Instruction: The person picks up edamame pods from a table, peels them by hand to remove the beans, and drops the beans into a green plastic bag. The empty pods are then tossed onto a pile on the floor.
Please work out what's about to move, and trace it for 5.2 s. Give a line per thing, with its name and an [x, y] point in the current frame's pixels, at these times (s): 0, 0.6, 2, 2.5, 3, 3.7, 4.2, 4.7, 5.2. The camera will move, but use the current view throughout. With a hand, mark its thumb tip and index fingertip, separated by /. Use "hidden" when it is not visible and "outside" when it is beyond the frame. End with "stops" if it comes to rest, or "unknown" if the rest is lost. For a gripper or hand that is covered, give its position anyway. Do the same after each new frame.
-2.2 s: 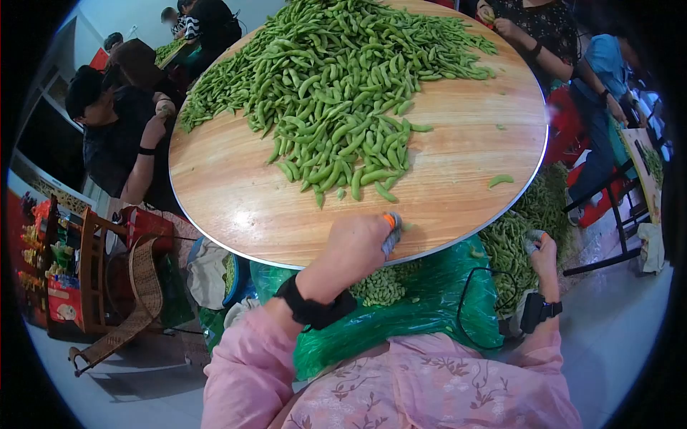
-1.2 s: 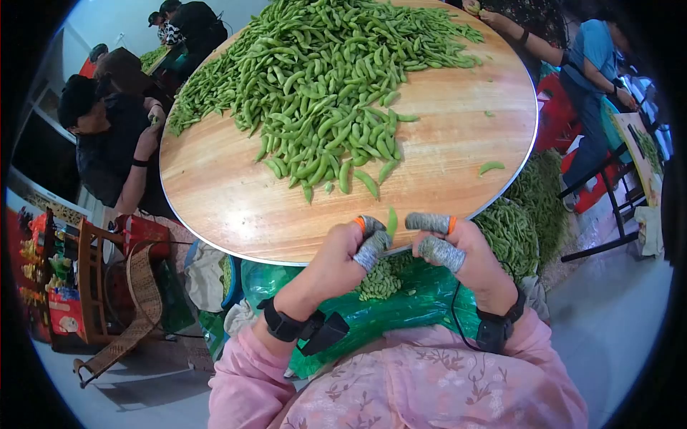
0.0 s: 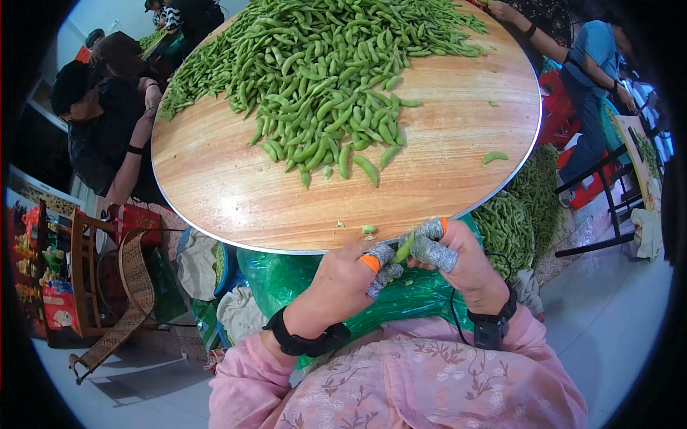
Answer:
green edamame pod: [405, 248] [399, 265] [399, 255] [392, 257] hidden hidden hidden hidden hidden
green edamame pod: [367, 168] [367, 168] [367, 168] [367, 168] [367, 168] [374, 203] [378, 230] [380, 245] [385, 248]
left hand: [387, 270]/[392, 251] [395, 270]/[398, 271] [401, 266]/[404, 263] [375, 252]/[371, 237] [386, 233]/[381, 216] [377, 225]/[368, 223] [393, 237]/[396, 226] [372, 256]/[379, 224] [381, 269]/[379, 222]
right hand: [415, 245]/[406, 251] [406, 268]/[397, 264] [408, 265]/[402, 252] [408, 269]/[401, 252] [518, 223]/[516, 209] [429, 240]/[421, 203] [404, 252]/[393, 235] [402, 252]/[388, 241] [400, 249]/[390, 255]

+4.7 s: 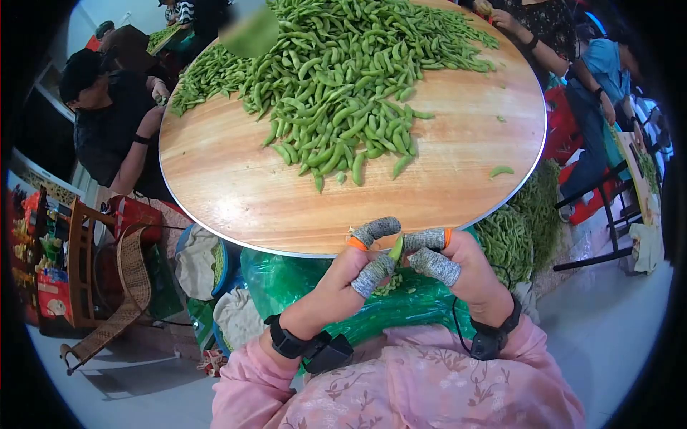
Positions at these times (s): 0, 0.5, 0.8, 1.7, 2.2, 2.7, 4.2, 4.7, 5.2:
green edamame pod: [357, 168] [357, 168] [357, 168] [357, 168] [357, 168] hidden [394, 245] [394, 255] [387, 252]
left hand: [387, 260]/[394, 230] [393, 274]/[392, 228] [404, 273]/[393, 234] [390, 243]/[386, 259] [380, 244]/[385, 242] [367, 176]/[343, 177] [382, 254]/[390, 261] [385, 259]/[386, 266] [380, 256]/[389, 257]
right hand: [416, 257]/[402, 247] [414, 254]/[404, 261] [415, 251]/[405, 255] [407, 250]/[399, 248] [427, 247]/[420, 237] [496, 228]/[493, 218] [409, 256]/[399, 254] [411, 265]/[401, 262] [399, 264]/[399, 264]

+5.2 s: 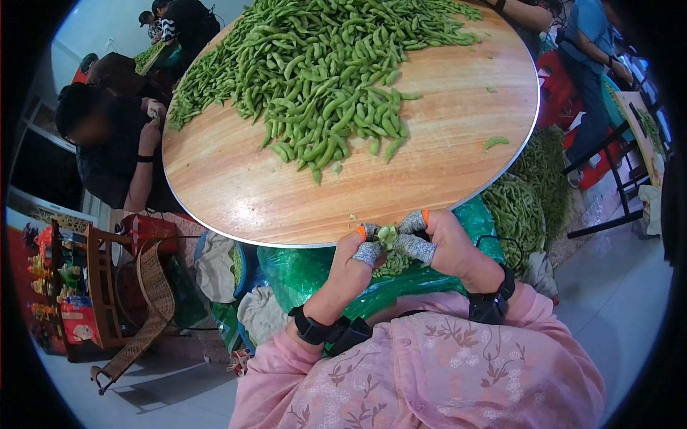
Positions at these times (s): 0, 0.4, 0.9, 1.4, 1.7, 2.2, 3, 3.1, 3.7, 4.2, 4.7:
green edamame pod: [388, 235] [386, 229] [384, 233] [388, 227] [395, 234] [475, 202] hidden hidden hidden hidden hidden
green edamame pod: [393, 149] [393, 149] [393, 149] [393, 149] [393, 149] [393, 149] [412, 198] [403, 200] [400, 211] [406, 226] [408, 225]
left hand: [380, 239]/[389, 239] [386, 241]/[383, 230] [378, 227]/[384, 235] [382, 225]/[388, 234] [396, 240]/[401, 239] [382, 224]/[387, 220] [401, 206]/[399, 192] [394, 206]/[395, 197] [402, 226]/[403, 233] [383, 257]/[390, 234] [397, 249]/[394, 235]
right hand: [398, 245]/[398, 245] [401, 236]/[398, 236] [403, 245]/[399, 242] [408, 239]/[401, 231] [409, 238]/[401, 231] [492, 198]/[488, 187] [407, 223]/[395, 209] [408, 225]/[398, 211] [424, 219]/[417, 209] [420, 224]/[418, 235] [417, 225]/[412, 230]

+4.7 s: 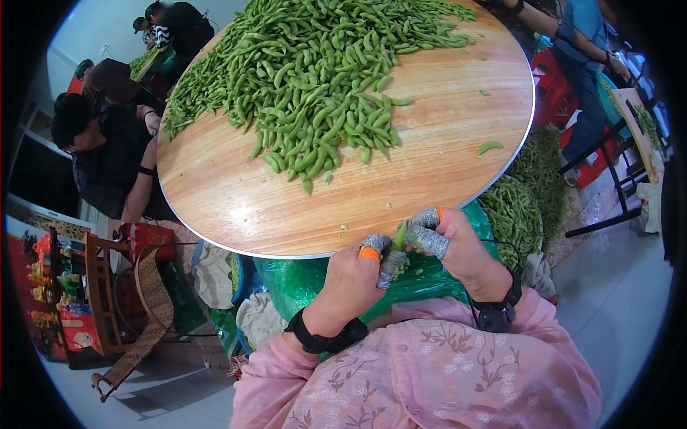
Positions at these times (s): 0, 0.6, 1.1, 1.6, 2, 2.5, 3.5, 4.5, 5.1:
green edamame pod: [399, 236] [388, 237] [390, 246] [443, 218] hidden hidden hidden hidden hidden
green edamame pod: [365, 154] [365, 154] [365, 154] [365, 154] [379, 182] [400, 224] [400, 232] [491, 195] hidden
left hand: [388, 260]/[385, 246] [367, 234]/[375, 242] [387, 256]/[388, 257] [373, 211]/[373, 208] [367, 157]/[349, 157] [388, 224]/[393, 237] [396, 248]/[396, 240] [343, 203]/[336, 196] [323, 188]/[314, 175]
right hand: [407, 237]/[403, 241] [400, 240]/[396, 238] [397, 252]/[391, 250] [455, 217]/[450, 213] [526, 188]/[525, 174] [417, 224]/[406, 228] [407, 241]/[402, 239] [500, 198]/[498, 195] [513, 195]/[510, 186]

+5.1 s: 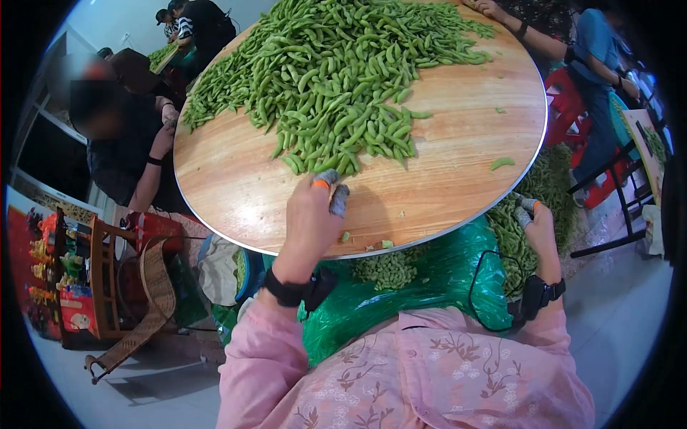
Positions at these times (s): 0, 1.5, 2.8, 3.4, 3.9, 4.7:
green edamame pod: hidden [397, 220] [406, 233] [399, 235] [398, 238] [391, 247]
left hand: [342, 192]/[334, 179] [399, 245]/[398, 232] [392, 260]/[390, 245] [393, 253]/[392, 250] [395, 249]/[393, 253] [390, 255]/[393, 253]
right hand: [521, 211]/[519, 202] [421, 228]/[416, 214] [417, 241]/[409, 247] [408, 243]/[404, 245] [407, 253]/[406, 252] [406, 260]/[402, 256]

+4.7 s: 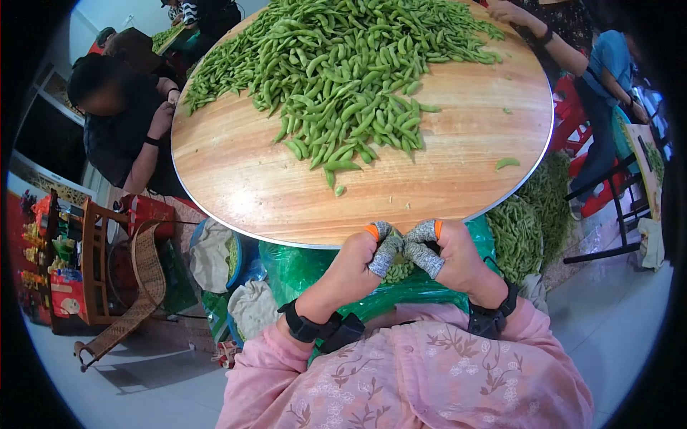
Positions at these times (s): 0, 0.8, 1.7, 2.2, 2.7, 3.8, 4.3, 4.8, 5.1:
green edamame pod: [341, 165] hidden [411, 236] [414, 239] [410, 238] [399, 248] hidden hidden hidden
left hand: [396, 247]/[399, 245] [341, 180]/[333, 162] [406, 248]/[408, 254] [407, 250]/[410, 253] [406, 255]/[398, 240] [399, 257]/[404, 254] [330, 178]/[312, 174] [398, 204]/[393, 189] [413, 237]/[411, 221]
right hand: [412, 253]/[409, 249] [531, 212]/[531, 204] [424, 234]/[414, 239] [433, 236]/[421, 241] [423, 234]/[415, 237] [409, 251]/[405, 248] [525, 219]/[524, 207] [427, 238]/[417, 219] [415, 246]/[406, 230]

